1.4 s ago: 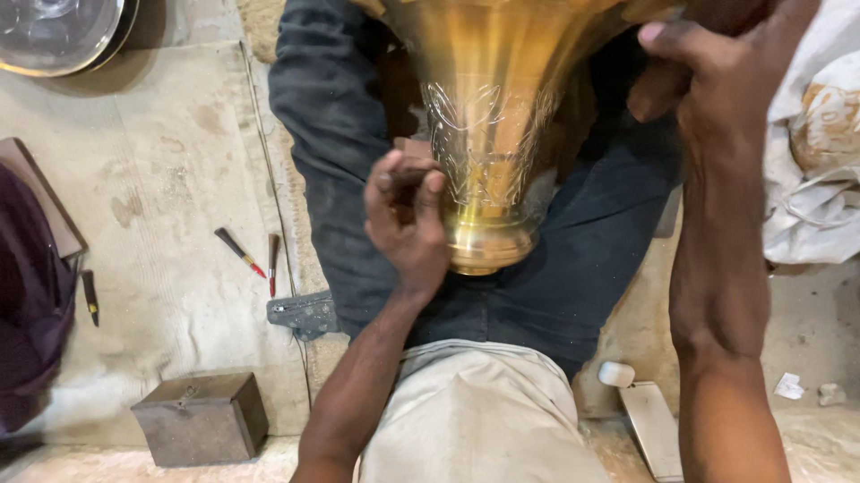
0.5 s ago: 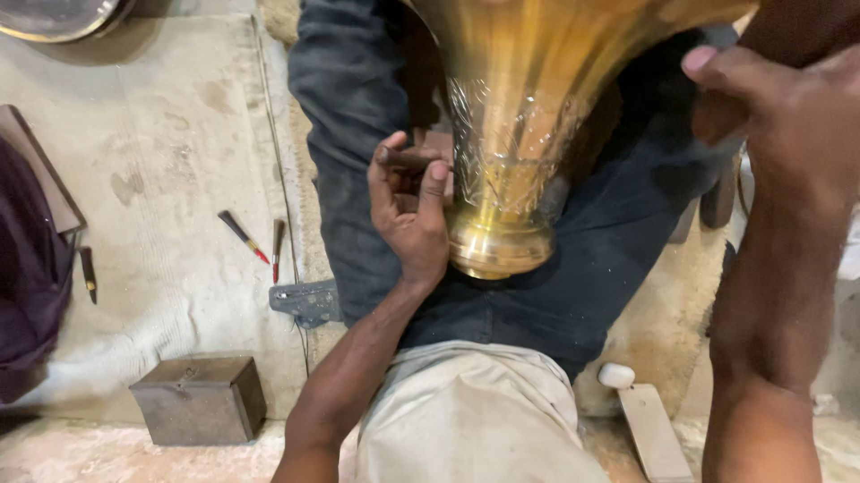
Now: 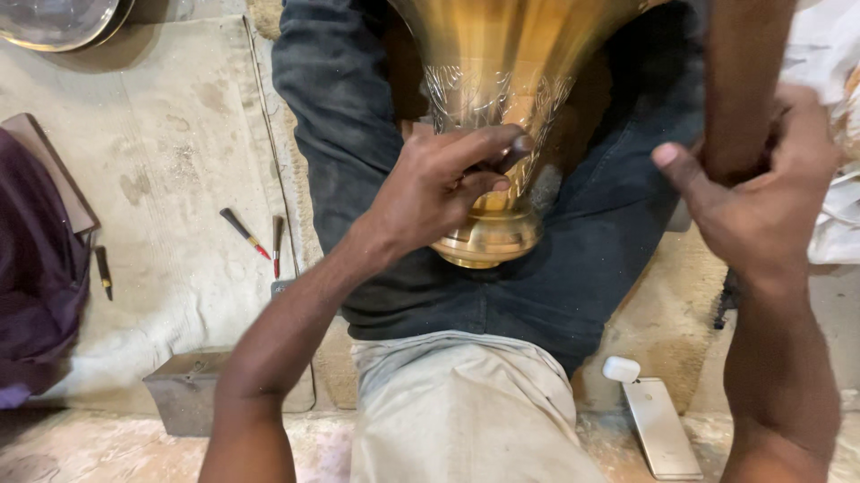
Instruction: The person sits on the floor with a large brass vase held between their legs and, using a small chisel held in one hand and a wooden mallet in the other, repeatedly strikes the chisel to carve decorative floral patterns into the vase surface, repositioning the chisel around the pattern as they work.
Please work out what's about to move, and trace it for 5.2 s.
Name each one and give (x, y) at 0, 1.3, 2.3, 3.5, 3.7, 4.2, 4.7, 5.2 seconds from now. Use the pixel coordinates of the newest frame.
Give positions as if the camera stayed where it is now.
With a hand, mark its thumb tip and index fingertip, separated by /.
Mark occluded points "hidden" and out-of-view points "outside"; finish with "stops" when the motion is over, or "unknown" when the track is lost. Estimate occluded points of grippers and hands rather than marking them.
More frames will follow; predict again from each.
small steel chisel: (505, 158) (518, 159) (514, 159) (525, 148) stops
wooden mallet stick: (742, 74) (642, 109) (610, 127) (679, 89) (609, 115) (622, 114) (622, 114) (609, 120)
left hand: (503, 179)/(522, 139) (476, 172)/(525, 137) (483, 163)/(527, 137) (486, 156)/(536, 128) (486, 155)/(532, 132) (477, 161)/(533, 122) (488, 157)/(536, 114) (503, 154)/(539, 124)
right hand: (670, 161)/(735, 128) (654, 183)/(684, 135) (685, 175)/(691, 127) (676, 162)/(718, 138) (679, 152)/(697, 125) (689, 153)/(709, 130) (699, 162)/(717, 147) (703, 154)/(708, 132)

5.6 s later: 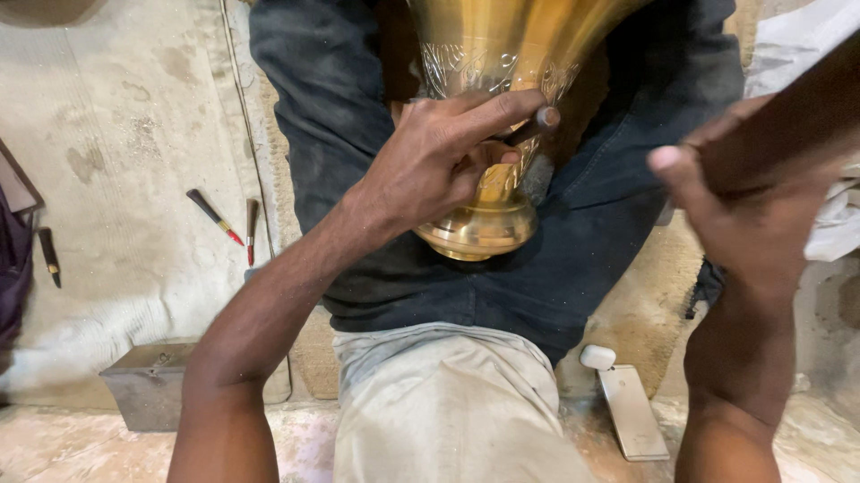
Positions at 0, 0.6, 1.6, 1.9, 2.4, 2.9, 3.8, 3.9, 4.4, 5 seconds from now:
small steel chisel: (528, 130) (525, 134) (491, 95) (515, 120) (525, 121) (522, 126) (524, 128) (533, 125) (525, 135) (535, 123)
wooden mallet stick: (786, 121) (658, 106) (642, 120) (645, 126) (731, 121) (602, 134) (615, 144) (712, 127) (640, 151) (760, 58)
left hand: (497, 142)/(538, 105) (483, 142)/(536, 112) (492, 131)/(515, 72) (507, 137)/(540, 98) (486, 131)/(537, 92) (505, 131)/(537, 108) (495, 131)/(549, 106) (503, 138)/(549, 99) (505, 144)/(552, 119) (516, 140)/(552, 96)
right hand: (664, 158)/(700, 139) (658, 178)/(695, 161) (614, 248)/(639, 204) (623, 260)/(652, 213) (625, 257)/(663, 220) (624, 265)/(672, 225) (631, 271)/(666, 244) (644, 273)/(663, 253) (638, 283)/(689, 241) (652, 151)/(707, 111)

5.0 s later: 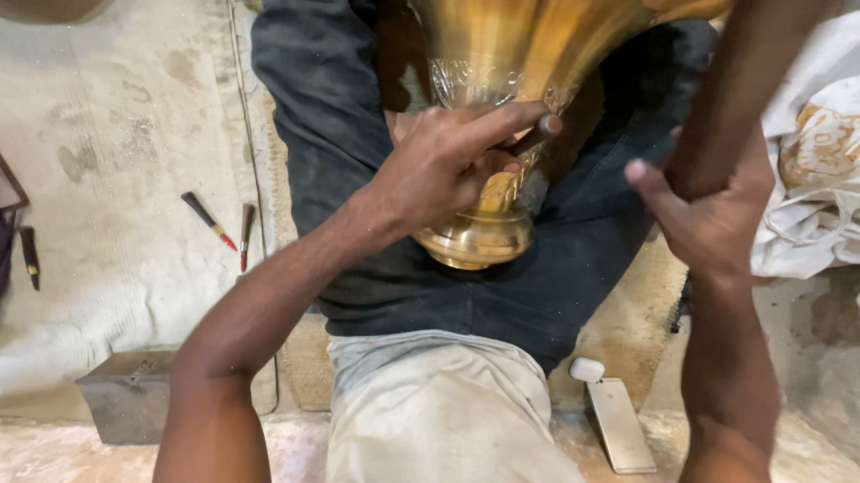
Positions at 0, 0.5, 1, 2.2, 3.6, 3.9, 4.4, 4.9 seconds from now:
small steel chisel: (532, 138) (528, 137) (519, 138) (522, 128) (510, 137) (522, 123) (517, 121) (514, 120)
wooden mallet stick: (739, 87) (638, 92) (587, 112) (756, 90) (599, 113) (678, 90) (681, 90) (649, 91)
left hand: (513, 154)/(549, 114) (501, 154)/(537, 116) (495, 146)/(532, 114) (503, 152)/(528, 115) (505, 144)/(528, 116) (508, 146)/(530, 105) (506, 147)/(527, 104) (500, 140)/(524, 102)
right hand: (641, 169)/(691, 134) (682, 160)/(680, 130) (702, 158)/(702, 129) (658, 166)/(683, 154) (691, 168)/(716, 130) (670, 157)/(702, 120) (672, 149)/(701, 116) (696, 156)/(697, 97)

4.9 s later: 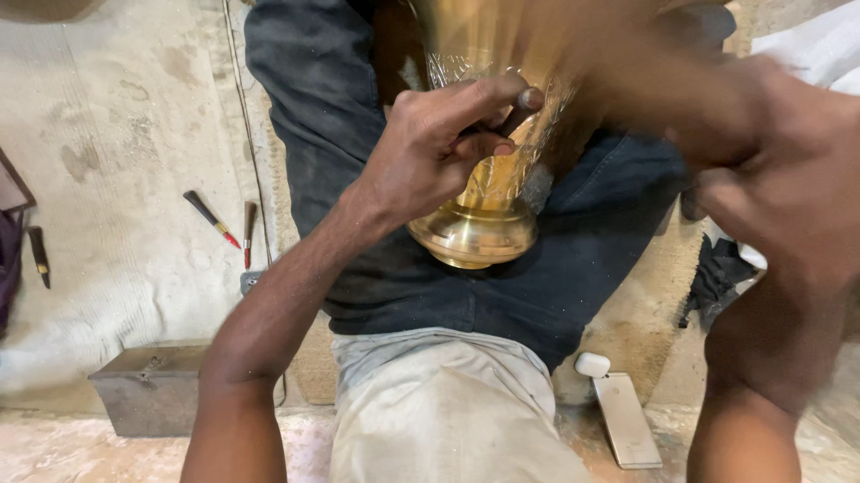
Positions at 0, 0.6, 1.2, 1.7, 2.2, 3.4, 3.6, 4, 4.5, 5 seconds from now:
small steel chisel: (517, 114) (511, 116) (511, 109) (509, 108) (492, 100) (509, 106) stops
wooden mallet stick: (658, 81) (613, 68) (783, 73) (798, 77) (718, 73) (661, 57) (668, 58) (607, 76) (704, 57) (794, 55)
left hand: (503, 134)/(527, 96) (503, 134)/(511, 98) (494, 126)/(514, 94) (499, 127)/(521, 83) (500, 127)/(507, 80) (504, 136)/(515, 86) (499, 131)/(505, 92) (488, 125)/(509, 104) (497, 125)/(510, 81) (496, 120)/(514, 75)
right hand: (707, 149)/(710, 87) (701, 131)/(727, 93) (729, 137)/(746, 91) (707, 133)/(718, 95) (710, 127)/(724, 100) (738, 131)/(746, 77) (740, 132)/(730, 65) (740, 139)/(724, 76) (738, 120)/(719, 44) (731, 126)/(747, 73)

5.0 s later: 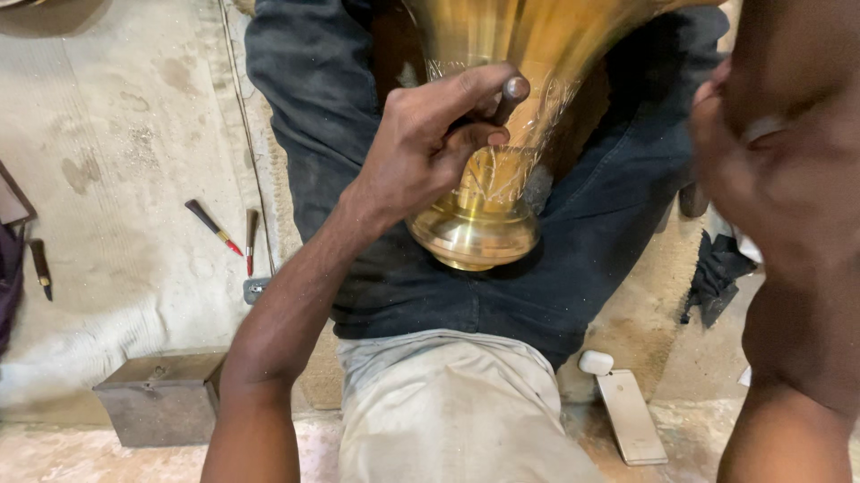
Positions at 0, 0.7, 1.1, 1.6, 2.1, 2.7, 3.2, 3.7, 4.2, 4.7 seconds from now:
wooden mallet stick: (786, 54) (784, 68) (611, 69) (629, 58) (614, 48) (791, 66) (571, 100) (583, 142) (618, 56) (731, 40)
left hand: (495, 123)/(512, 78) (497, 126)/(514, 77) (486, 120)/(509, 82) (499, 126)/(520, 76) (500, 132)/(519, 77) (493, 131)/(516, 82) (477, 130)/(501, 117) (458, 147)/(492, 110) (503, 130)/(515, 73) (494, 118)/(510, 74)
right hand: (726, 124)/(741, 72) (709, 136)/(735, 85) (690, 130)/(733, 49) (681, 133)/(691, 75) (692, 132)/(702, 95) (682, 136)/(706, 101) (689, 164)/(676, 59) (700, 186)/(730, 98) (681, 121)/(721, 83) (680, 100)/(704, 60)

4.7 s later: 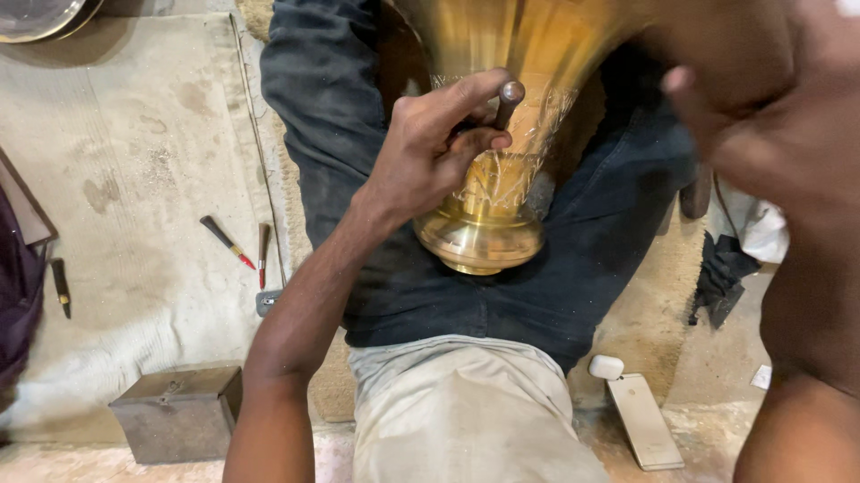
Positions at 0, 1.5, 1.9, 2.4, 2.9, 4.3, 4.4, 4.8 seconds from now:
wooden mallet stick: (719, 47) (628, 59) (582, 98) (567, 43) (560, 56) (663, 60) (579, 71) (565, 77)
left hand: (496, 128)/(509, 86) (511, 131)/(526, 83) (498, 120)/(507, 107) (501, 139)/(494, 91) (501, 135)/(492, 89) (491, 122)/(510, 81) (494, 121)/(511, 93) (487, 123)/(515, 88)
right hand: (675, 105)/(695, 67) (722, 125)/(738, 73) (715, 155)/(727, 91) (672, 91)/(705, 42) (709, 99)/(718, 23) (700, 127)/(700, 105) (713, 127)/(726, 71) (694, 131)/(707, 73)

